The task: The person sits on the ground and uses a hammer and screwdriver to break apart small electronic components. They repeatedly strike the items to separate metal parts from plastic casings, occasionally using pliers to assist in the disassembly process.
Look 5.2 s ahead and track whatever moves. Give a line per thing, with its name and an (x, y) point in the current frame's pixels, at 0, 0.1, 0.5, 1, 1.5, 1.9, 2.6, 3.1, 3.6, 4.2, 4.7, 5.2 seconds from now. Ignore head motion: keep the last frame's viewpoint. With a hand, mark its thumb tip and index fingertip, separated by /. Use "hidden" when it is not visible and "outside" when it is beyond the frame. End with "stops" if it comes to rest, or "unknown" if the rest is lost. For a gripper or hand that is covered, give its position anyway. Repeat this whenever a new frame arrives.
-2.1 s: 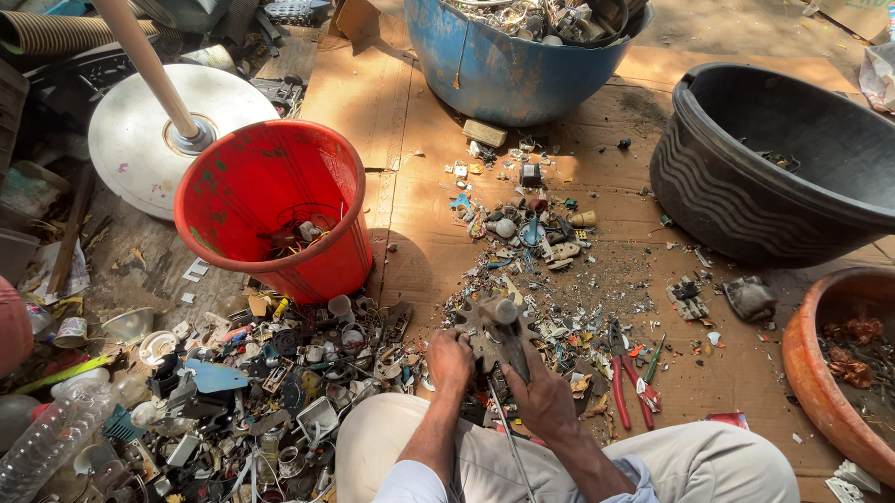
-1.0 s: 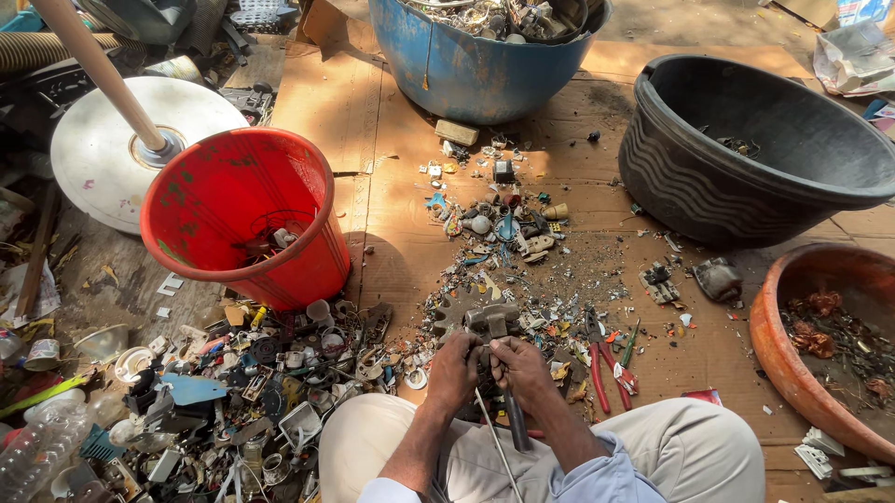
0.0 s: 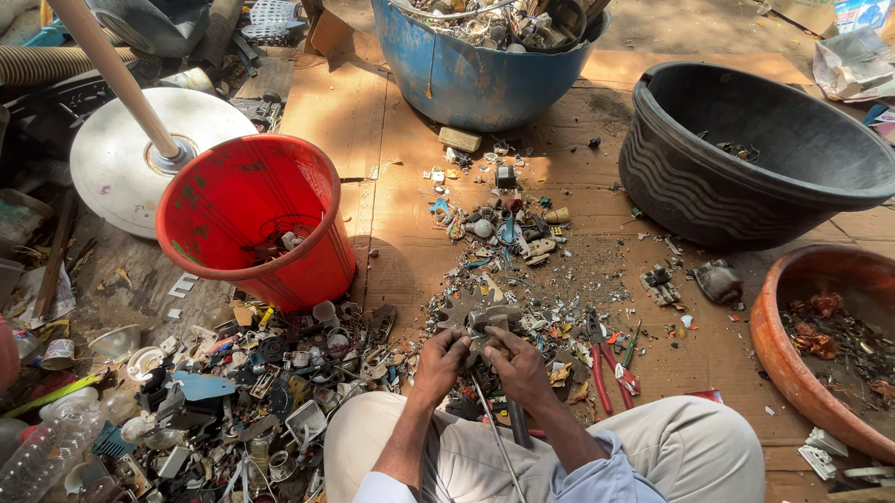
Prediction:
steel hammer with dark handle: (502, 349) (502, 349) (502, 349) (502, 349) (502, 349) (505, 351) (494, 327) (517, 330) (509, 314) (500, 321) (500, 350) (509, 365)
small dark electrical component: (475, 342) (477, 345) (472, 343) (467, 347) (473, 348) (452, 335) (446, 333) (446, 333) (445, 330) (446, 333) (441, 333) (488, 365)
left hand: (467, 339)/(472, 343) (475, 344)/(479, 350) (453, 329)/(458, 331) (443, 333)/(454, 321) (468, 340)/(472, 338) (449, 334)/(445, 326) (445, 336)/(448, 335) (445, 336)/(445, 334) (448, 334)/(445, 331) (448, 335)/(447, 335) (444, 332)/(444, 334) (482, 366)/(484, 365)
right hand: (491, 353)/(490, 334) (486, 350)/(482, 344) (494, 345)/(493, 338) (471, 351)/(470, 356) (479, 350)/(479, 363) (494, 357)/(505, 356) (491, 348)/(507, 321) (507, 348)/(519, 324) (504, 337)/(520, 309) (500, 346)/(514, 319) (492, 362)/(498, 359) (493, 358)/(489, 369)

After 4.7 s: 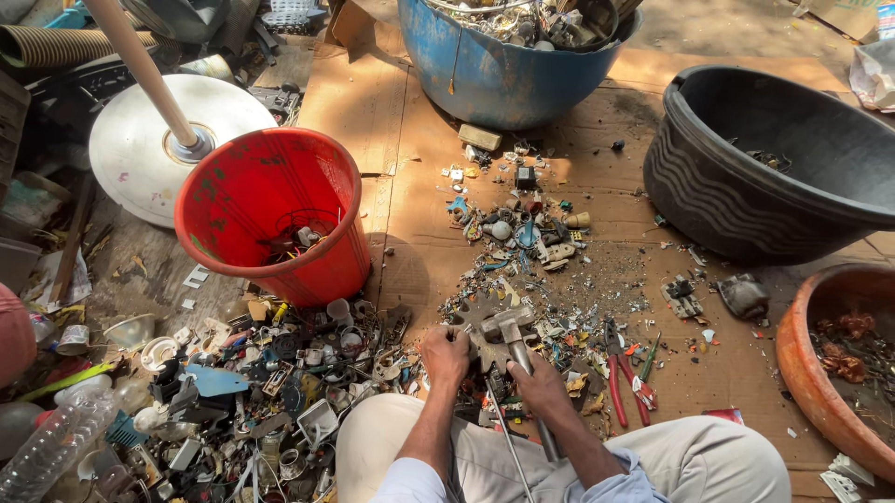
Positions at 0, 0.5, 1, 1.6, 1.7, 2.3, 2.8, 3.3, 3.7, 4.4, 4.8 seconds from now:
red-handled pliers: (620, 370) (620, 370) (620, 370) (620, 370) (620, 370) (620, 370) (620, 370) (621, 359) (620, 353) (525, 388) (502, 405)
small dark electrical component: (459, 333) (507, 369) (517, 404) (523, 405) (527, 400) (519, 409) (513, 405) (487, 377) (479, 366) (472, 360) (466, 358)
left hand: (461, 332)/(462, 333) (502, 370)/(503, 369) (517, 397)/(510, 405) (517, 394)/(512, 413) (517, 393)/(514, 417) (507, 393)/(503, 416) (506, 389)/(512, 412) (488, 368)/(495, 375) (477, 357)/(485, 365) (456, 352)/(465, 346) (458, 349)/(464, 356)
right hand: (510, 365)/(515, 363) (512, 363)/(507, 373) (525, 411)/(516, 409) (534, 408)/(531, 398) (538, 402)/(537, 393) (534, 400)/(533, 394) (527, 404)/(519, 401) (600, 372)/(609, 367) (601, 363)/(618, 367) (528, 434)/(508, 403) (508, 446)/(498, 420)

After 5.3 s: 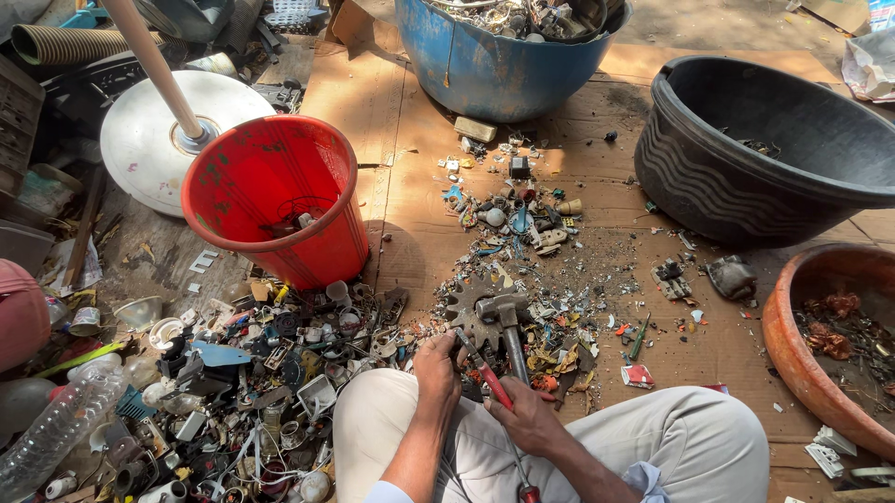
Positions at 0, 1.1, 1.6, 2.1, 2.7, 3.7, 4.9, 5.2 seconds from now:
red-handled pliers: (488, 374) (497, 367) (550, 349) (545, 350) stops
small dark electrical component: (456, 337) (420, 337) (440, 337) hidden hidden hidden hidden hidden
cream plastic switch piece: (552, 238) (552, 238) (552, 238) (552, 238) (552, 238) (551, 226) (599, 272) (599, 272)
left hand: (448, 329)/(455, 336) (409, 330)/(407, 326) (406, 325)/(439, 322) (534, 341)/(541, 332) (427, 296)/(439, 305) (444, 298)/(441, 302) (447, 299)/(447, 304) (450, 301)/(447, 305)
right hand: (488, 402)/(498, 399) (515, 401)/(504, 365) (542, 371)/(552, 359) (543, 333)/(527, 338) (710, 274)/(689, 278) (488, 224)/(489, 191) (520, 253)/(514, 246) (561, 250)/(556, 245)

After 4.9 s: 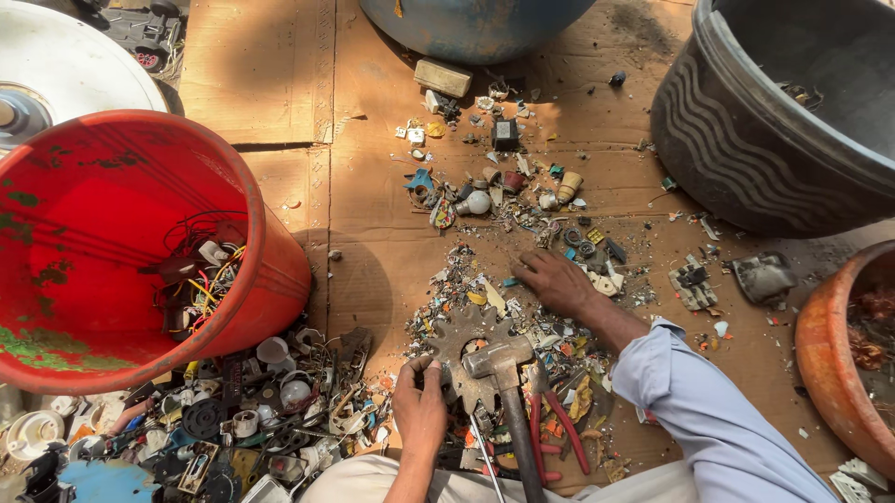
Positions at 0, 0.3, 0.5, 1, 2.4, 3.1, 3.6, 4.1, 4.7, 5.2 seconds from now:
right hand: (526, 279)/(517, 268) (582, 276)/(574, 267) (598, 268)/(596, 258) (591, 318)/(582, 305) (701, 285)/(696, 277) (604, 328)/(594, 312) (606, 345)/(581, 344) (605, 340)/(589, 343) (572, 308)/(558, 295) (579, 311)/(563, 299)

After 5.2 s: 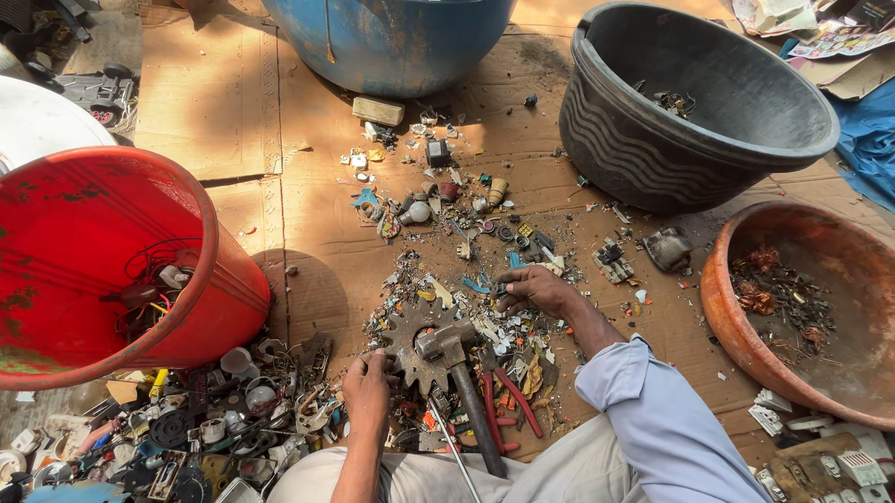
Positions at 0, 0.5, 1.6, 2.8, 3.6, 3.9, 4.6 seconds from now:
steel hammer with dark handle: (463, 381) (463, 381) (463, 381) (465, 381) (465, 354) (457, 351) (445, 358)
small beige plastic and metal component: (466, 251) (464, 248) (467, 374) (394, 374) (405, 367) stops
left hand: (379, 353)/(388, 356) (380, 350)/(391, 357) (468, 398)/(456, 367) (396, 368)/(389, 356) (404, 377)/(384, 352) (403, 370)/(401, 359) (401, 372)/(400, 364)
right hand: (507, 289)/(494, 282) (474, 273)/(472, 244) (483, 360)/(467, 360) (468, 415)/(480, 396) (464, 405)/(471, 377) (465, 400)/(471, 379) (450, 396)/(458, 373)

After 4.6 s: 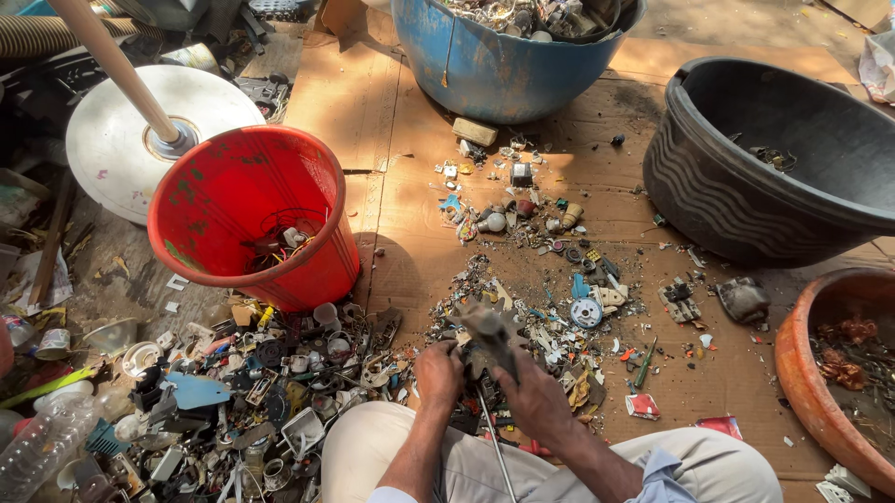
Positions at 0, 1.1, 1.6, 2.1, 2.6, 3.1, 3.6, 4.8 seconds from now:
steel hammer with dark handle: (496, 342) (511, 336) (523, 341) (512, 329) (507, 320) (517, 314) (515, 309) (530, 310)
small beige plastic and metal component: (460, 344) (446, 337) (451, 320) (457, 316) (459, 318) (454, 321) hidden (436, 318)
left hand: (456, 346)/(456, 340) (436, 332)/(440, 334) (452, 326)/(451, 315) (461, 323)/(460, 324) (460, 327)/(459, 321) (457, 328)/(456, 321) (421, 319)/(419, 315) (432, 321)/(439, 311)
right hand: (497, 366)/(506, 352) (507, 352)/(510, 349) (516, 348)/(516, 359) (507, 353)/(513, 343) (507, 351)/(521, 327) (514, 345)/(522, 324) (510, 336)/(520, 317) (515, 328)/(526, 311)

